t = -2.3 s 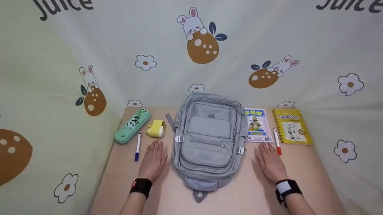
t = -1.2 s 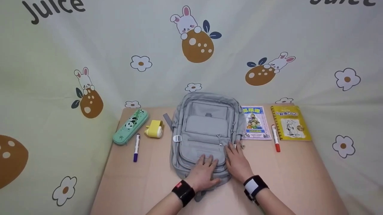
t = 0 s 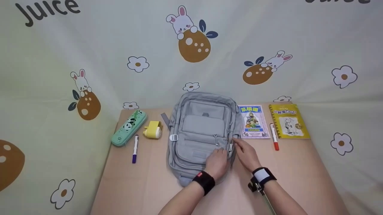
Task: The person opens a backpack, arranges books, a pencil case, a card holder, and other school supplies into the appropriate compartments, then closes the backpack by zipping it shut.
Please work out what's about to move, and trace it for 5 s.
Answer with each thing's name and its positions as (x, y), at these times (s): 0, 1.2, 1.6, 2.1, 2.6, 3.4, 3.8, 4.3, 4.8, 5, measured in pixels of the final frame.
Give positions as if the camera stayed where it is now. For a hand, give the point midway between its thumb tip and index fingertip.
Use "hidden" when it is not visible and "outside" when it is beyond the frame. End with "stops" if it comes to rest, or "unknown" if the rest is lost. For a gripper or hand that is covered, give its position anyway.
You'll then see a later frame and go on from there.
left hand: (224, 158) (221, 160) (223, 161) (223, 161) (223, 162) (223, 162) (223, 162) (220, 171) (210, 175) (211, 174)
right hand: (232, 142) (235, 144) (236, 144) (238, 150) (238, 155) (234, 162) (232, 164) (233, 163) (236, 163) (236, 164)

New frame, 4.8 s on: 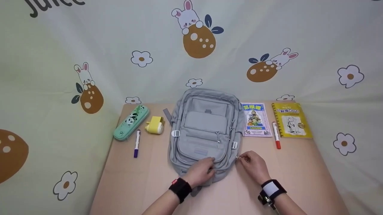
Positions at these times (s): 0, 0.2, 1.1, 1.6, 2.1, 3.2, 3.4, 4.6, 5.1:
left hand: (211, 172) (212, 171) (211, 171) (212, 170) (210, 173) (188, 169) stops
right hand: (238, 160) (238, 162) (234, 168) (229, 175) (227, 175) (227, 176) (225, 176) (205, 181) (199, 179)

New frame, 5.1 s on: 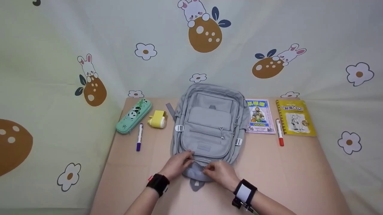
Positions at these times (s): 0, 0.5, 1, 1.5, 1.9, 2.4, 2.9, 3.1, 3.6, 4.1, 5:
left hand: (191, 162) (191, 162) (191, 162) (200, 169) (200, 172) (198, 169) (184, 165) (181, 164) (183, 164) (183, 164) (170, 157)
right hand: (202, 173) (227, 163) (227, 165) (226, 165) (227, 165) (227, 165) (228, 165) (228, 165) (214, 167) (207, 170) (212, 172)

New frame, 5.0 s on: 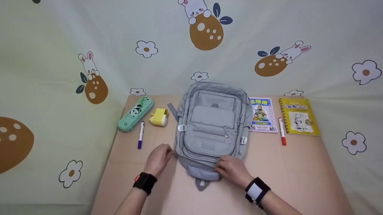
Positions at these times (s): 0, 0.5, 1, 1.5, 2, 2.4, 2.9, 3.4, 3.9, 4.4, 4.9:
left hand: (170, 155) (171, 154) (171, 154) (170, 154) (169, 145) (170, 140) (170, 140) (170, 141) (172, 131) (174, 124) (173, 128)
right hand: (212, 171) (212, 169) (195, 165) (189, 164) (188, 166) (187, 167) (186, 161) (181, 158) stops

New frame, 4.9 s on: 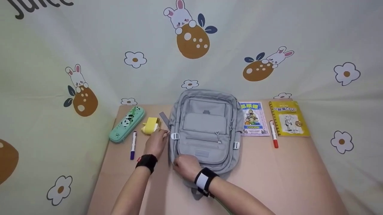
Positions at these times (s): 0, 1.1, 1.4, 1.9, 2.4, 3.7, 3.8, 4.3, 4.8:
left hand: (165, 136) (169, 160) (170, 160) (169, 154) (168, 143) (174, 144) (177, 144) (179, 142) (178, 141)
right hand: (175, 169) (224, 165) (230, 168) (230, 163) (234, 149) (236, 133) (236, 134) (237, 135) (250, 134)

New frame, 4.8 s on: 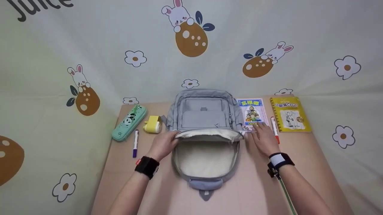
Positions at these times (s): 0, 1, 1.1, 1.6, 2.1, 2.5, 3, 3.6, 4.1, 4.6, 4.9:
pink cartoon-cover book: (253, 114) (253, 115) (253, 116) (254, 123) (256, 133) (258, 138) (258, 140) (258, 140) (258, 140) (261, 138) (265, 140)
right hand: (250, 130) (246, 135) (246, 136) (247, 145) (249, 158) (251, 164) (253, 163) (267, 157) (265, 157) (274, 148) (281, 151)

